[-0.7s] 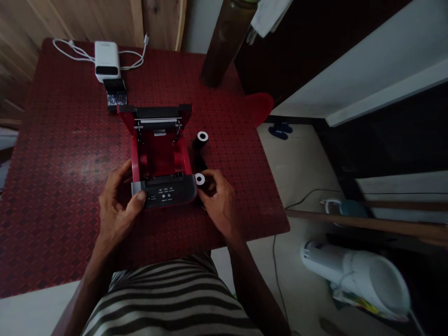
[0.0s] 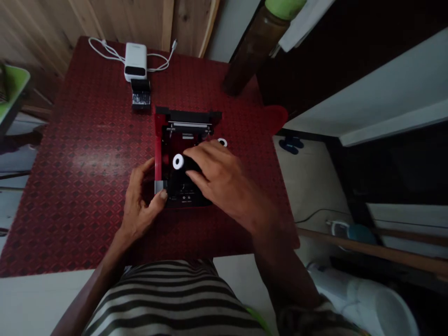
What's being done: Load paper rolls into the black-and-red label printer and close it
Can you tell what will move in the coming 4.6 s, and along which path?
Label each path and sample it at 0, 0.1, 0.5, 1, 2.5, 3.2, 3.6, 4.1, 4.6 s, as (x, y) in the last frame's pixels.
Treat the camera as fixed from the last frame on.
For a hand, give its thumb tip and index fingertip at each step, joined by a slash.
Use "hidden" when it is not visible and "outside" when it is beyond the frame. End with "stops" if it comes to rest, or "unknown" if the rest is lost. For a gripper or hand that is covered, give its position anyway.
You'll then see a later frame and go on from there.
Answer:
black-and-red label printer: (184, 163) (184, 163) (184, 164) (184, 162) (185, 168) (185, 171) (184, 173) (185, 169) (186, 165)
left hand: (168, 189)/(157, 160) (168, 189)/(158, 160) (167, 190)/(158, 160) (168, 189)/(158, 159) (167, 168)/(161, 152) (163, 181)/(162, 169) (160, 182)/(160, 165) (157, 183)/(157, 165) (155, 190)/(159, 164)
right hand: (193, 167)/(180, 166) (186, 162)/(174, 165) (184, 158)/(174, 166) (189, 167)/(168, 174) (190, 189)/(183, 188) (185, 206)/(209, 179) (183, 208)/(210, 181) (186, 209)/(211, 179) (182, 167)/(175, 170)

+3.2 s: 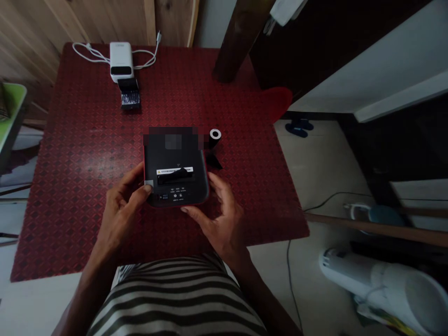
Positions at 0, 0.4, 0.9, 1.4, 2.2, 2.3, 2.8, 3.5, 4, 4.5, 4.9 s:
black paper roll with white end: (214, 138) (214, 138) (214, 138) (214, 138) (214, 138) (214, 138) (214, 138) (224, 134) (170, 162) stops
black paper roll with white end: hidden hidden (174, 167) (169, 164) (242, 172) (238, 188) (213, 184) stops
left hand: (153, 180)/(153, 168) (151, 181)/(151, 164) (149, 182)/(149, 164) (145, 189)/(150, 163) (149, 190)/(149, 162) stops
right hand: (180, 203)/(203, 173) (178, 205)/(204, 175) (181, 205)/(204, 172) (173, 163)/(167, 167) (232, 181)/(233, 168) (234, 193)/(233, 183) (219, 200)/(214, 174) (216, 143)/(221, 133) (184, 164)/(171, 165) (180, 157)/(171, 165) (181, 169)/(161, 180)

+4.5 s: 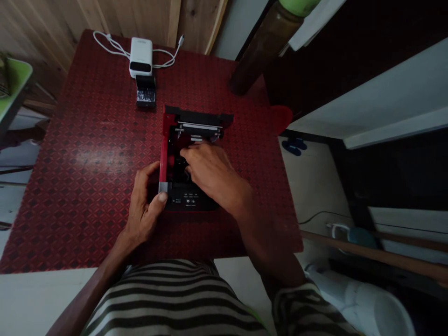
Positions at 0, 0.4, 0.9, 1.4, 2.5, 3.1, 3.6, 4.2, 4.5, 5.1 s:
black-and-red label printer: (190, 163) (190, 163) (192, 164) (190, 169) (189, 171) (190, 173) (190, 173) (190, 163) stops
left hand: (163, 191)/(162, 164) (163, 190)/(163, 164) (153, 123)/(153, 113) (176, 161)/(162, 142) (163, 180)/(162, 159) (164, 183)/(160, 160) (163, 183)/(161, 160) (164, 184)/(162, 161) (164, 189)/(164, 161) (163, 190)/(161, 161)
right hand: (191, 160)/(181, 167) (195, 173)/(174, 182) (196, 171)/(187, 186) (199, 187)/(187, 190) (193, 213)/(229, 181) (193, 209)/(225, 180) (192, 209)/(231, 177) (212, 192)/(214, 173) (183, 161)/(173, 162) (182, 158)/(178, 163)

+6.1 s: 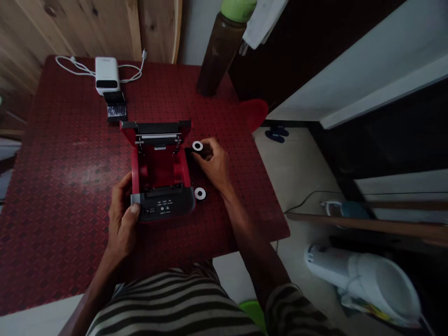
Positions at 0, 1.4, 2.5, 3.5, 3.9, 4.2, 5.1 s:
black paper roll with white end: (199, 195) (167, 178) (158, 179) (159, 173) (160, 173) (156, 175) (157, 177)
left hand: (137, 201)/(136, 174) (136, 202)/(136, 174) (136, 202)/(135, 174) (137, 203)/(136, 173) (137, 204)/(135, 173) (137, 204)/(136, 174) (114, 118)/(128, 118)
right hand: (190, 151)/(197, 146) (173, 186)/(157, 178) (167, 179)/(157, 182) (169, 173)/(158, 170) (166, 171)/(157, 167) (168, 176)/(155, 182) (173, 188)/(163, 203)

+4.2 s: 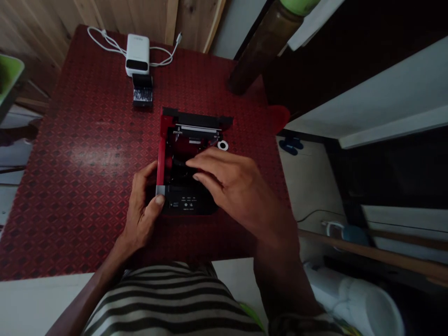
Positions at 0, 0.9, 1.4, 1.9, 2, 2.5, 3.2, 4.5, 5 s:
black-and-red label printer: (189, 165) (188, 166) (188, 170) (187, 171) (188, 172) (188, 171) (190, 170) hidden (187, 175)
left hand: (160, 195)/(160, 163) (156, 99)/(162, 102) (169, 164)/(156, 136) (170, 174)/(162, 149) (170, 174)/(161, 150) (169, 168)/(164, 151) (171, 163)/(167, 157) unknown
right hand: (193, 171)/(178, 175) (202, 185)/(188, 198) (199, 191)/(185, 196) (196, 195)/(180, 199) (195, 194)/(180, 199) (205, 183)/(188, 192) (193, 187)/(186, 204) (206, 211)/(222, 188) (194, 210)/(210, 189)

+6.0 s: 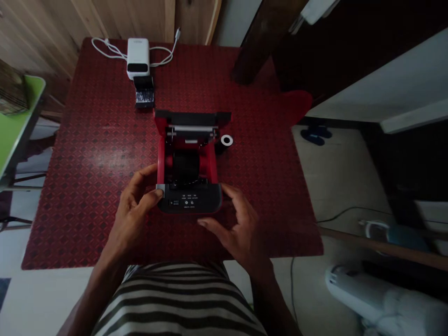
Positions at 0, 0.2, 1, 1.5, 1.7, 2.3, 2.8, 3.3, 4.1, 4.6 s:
black paper roll with white end: (225, 144) (225, 144) (225, 144) (225, 144) (225, 144) (225, 144) (225, 144) (281, 150) (180, 165) (182, 167)
black paper roll with white end: (186, 166) (186, 166) (179, 158) (258, 164) (260, 174) (227, 182) (227, 182) (227, 182) hidden hidden
left hand: (162, 186)/(161, 166) (160, 184)/(161, 167) (156, 186)/(162, 169) stops
right hand: (200, 211)/(214, 186) (221, 186)/(212, 176) (186, 157)/(177, 153) (238, 173)/(240, 158) (248, 177)/(254, 167) (225, 194)/(225, 169) (219, 154)/(225, 139) (259, 157)/(260, 146) (194, 163)/(184, 168) (199, 163)/(177, 166)

